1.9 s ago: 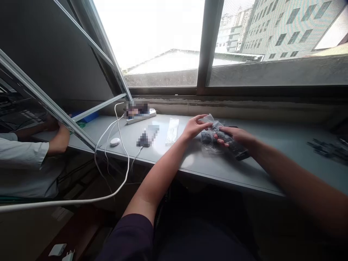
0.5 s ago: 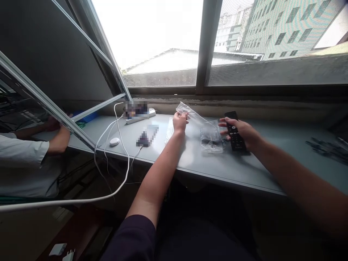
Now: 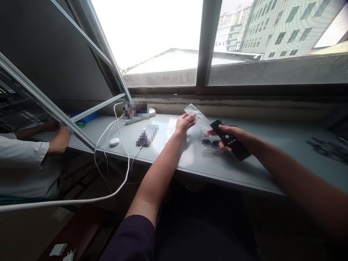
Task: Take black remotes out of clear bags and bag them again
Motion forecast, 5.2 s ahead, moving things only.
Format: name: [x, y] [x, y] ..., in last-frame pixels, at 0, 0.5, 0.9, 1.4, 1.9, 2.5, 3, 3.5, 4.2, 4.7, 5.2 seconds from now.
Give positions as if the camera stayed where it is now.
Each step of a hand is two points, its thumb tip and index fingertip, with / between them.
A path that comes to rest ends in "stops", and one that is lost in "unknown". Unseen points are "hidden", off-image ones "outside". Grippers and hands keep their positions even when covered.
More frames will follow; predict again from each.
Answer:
clear plastic bag: [200, 121] [198, 124] [199, 128] [199, 126] [199, 124] [201, 124] [201, 120] [206, 123] [207, 124] [209, 128] [181, 118]
left hand: [197, 114]/[193, 114] [190, 111]/[189, 112] [189, 113]/[187, 114] [186, 111]/[185, 114] [191, 110]/[189, 115] [188, 112]/[187, 111] [199, 116]/[199, 116] [206, 123]/[208, 121] [215, 125]/[214, 122] [209, 115]/[212, 122] [183, 115]/[181, 111]
right hand: [217, 127]/[209, 133] [216, 130]/[208, 136] [216, 133]/[211, 143] [215, 133]/[207, 141] [215, 133]/[207, 138] [214, 134]/[206, 141] [222, 120]/[213, 125] [224, 119]/[216, 124] [219, 121]/[212, 125] [219, 122]/[210, 125] [228, 115]/[217, 125]

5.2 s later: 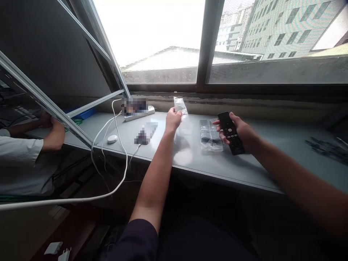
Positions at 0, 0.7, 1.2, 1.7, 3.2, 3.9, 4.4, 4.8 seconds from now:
black remote control: [231, 133] [237, 130] [236, 129] [238, 134] [236, 137] [239, 135] stops
clear plastic bag: [181, 116] [170, 130] stops
black remote in clear bag: [215, 136] [216, 136] [209, 138] [205, 137] [205, 138] [205, 135] stops
left hand: [182, 113]/[180, 109] [218, 119]/[213, 115] [214, 129]/[212, 124] [208, 127]/[209, 122] [206, 126]/[209, 122] [199, 116]/[198, 119] [193, 119]/[192, 117] [179, 124]/[175, 124]
right hand: [228, 113]/[218, 124] [232, 123]/[229, 121] [231, 120]/[231, 119] [232, 124]/[235, 117] [226, 127]/[231, 124] [244, 124]/[241, 127] [244, 122]/[241, 127] [237, 121]/[235, 124]

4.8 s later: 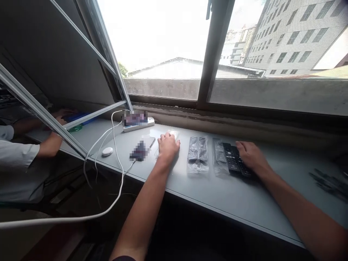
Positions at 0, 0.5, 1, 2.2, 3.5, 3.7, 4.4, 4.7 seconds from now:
black remote control: [193, 152] [193, 152] [193, 152] [193, 152] [230, 164] [225, 158] [224, 158] [226, 161]
clear plastic bag: [193, 156] [193, 156] [193, 156] [193, 156] [233, 169] [226, 159] [222, 156] [216, 149]
left hand: [178, 140]/[174, 138] [177, 139]/[176, 135] [188, 140]/[187, 138] [198, 141]/[189, 134] [217, 141]/[215, 144] [209, 132]/[208, 135] [212, 137]/[208, 131] [202, 127]/[195, 122]
right hand: [238, 142]/[236, 144] [234, 140]/[237, 140] [234, 141]/[238, 140] [230, 142]/[236, 140] [217, 153]/[217, 155] [216, 154]/[217, 155] stops

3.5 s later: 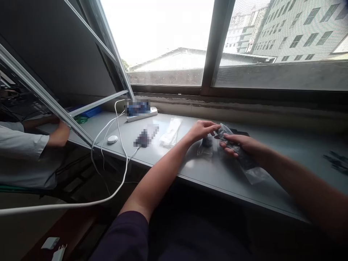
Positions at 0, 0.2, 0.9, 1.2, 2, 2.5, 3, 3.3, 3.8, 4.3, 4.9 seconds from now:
black remote control: [235, 147] [230, 141] [229, 142] [231, 145] [235, 147] [237, 150] [242, 140] [239, 141] [237, 146] stops
clear plastic bag: [238, 152] [231, 143] [227, 140] [220, 133] [216, 128] [209, 121] [197, 116] [202, 115] [201, 122] stops
left hand: [222, 125]/[219, 129] [213, 117]/[212, 121] [216, 121]/[212, 117] [206, 112]/[198, 109] [209, 114]/[204, 114] [206, 114]/[200, 114] [190, 112]/[186, 111] [198, 112]/[196, 112] [188, 107]/[187, 111] [184, 104]/[182, 110] [182, 104]/[181, 106]
right hand: [221, 137]/[222, 139] [221, 137]/[221, 139] [218, 137]/[219, 142] [218, 137]/[220, 141] [220, 136]/[219, 139] [220, 135]/[219, 142] [231, 125]/[226, 126] [228, 126]/[220, 127] [221, 134]/[214, 137] [220, 135]/[213, 138] [219, 134]/[213, 140]

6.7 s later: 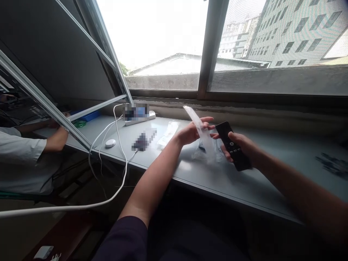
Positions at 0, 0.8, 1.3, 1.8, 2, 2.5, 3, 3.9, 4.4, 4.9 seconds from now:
black remote control: [233, 146] [234, 143] [234, 143] [231, 144] [233, 144] [231, 145] [226, 135] [230, 132] stops
clear plastic bag: [200, 130] [207, 131] [187, 135] [171, 136] [171, 129] [167, 136] stops
left hand: [209, 125]/[210, 119] [203, 114]/[205, 118] [190, 124]/[188, 117] [174, 125]/[178, 119] [171, 119]/[179, 113] [194, 119]/[194, 119] [211, 112]/[214, 118] [204, 123]/[204, 128] stops
right hand: [225, 132]/[212, 138] [225, 128]/[214, 132] [226, 127]/[215, 132] [225, 130]/[214, 135] [226, 129]/[215, 134] [227, 126]/[214, 135] [228, 129]/[216, 133] [229, 127]/[222, 127] stops

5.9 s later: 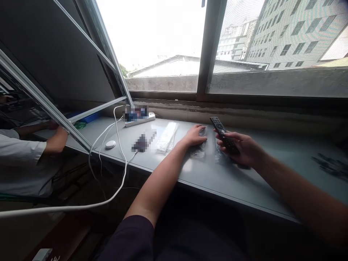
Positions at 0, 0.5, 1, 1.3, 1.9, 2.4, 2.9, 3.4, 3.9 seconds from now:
black remote control: [225, 136] [231, 131] [230, 132] [229, 129] [230, 130] [221, 146] [218, 148] [218, 147] [219, 144]
black remote in clear bag: [200, 146] [200, 146] [195, 136] [193, 136] [193, 136] [193, 136] hidden hidden hidden
black remote in clear bag: [220, 150] [220, 150] [220, 146] [216, 147] [210, 145] [204, 144] stops
left hand: [205, 139]/[205, 128] [213, 137]/[211, 134] [224, 148]/[225, 145] [223, 144]/[221, 146] [214, 143]/[217, 142] [204, 135]/[210, 137] [202, 131]/[204, 131] [206, 135]/[209, 132] [208, 136]/[208, 134]
right hand: [223, 134]/[221, 131] [222, 134]/[224, 129] [221, 135]/[223, 130] [223, 132]/[223, 127] [228, 128]/[232, 115] [220, 140]/[215, 137] [219, 139]/[222, 135] [214, 145]/[217, 137] [215, 140]/[220, 135]

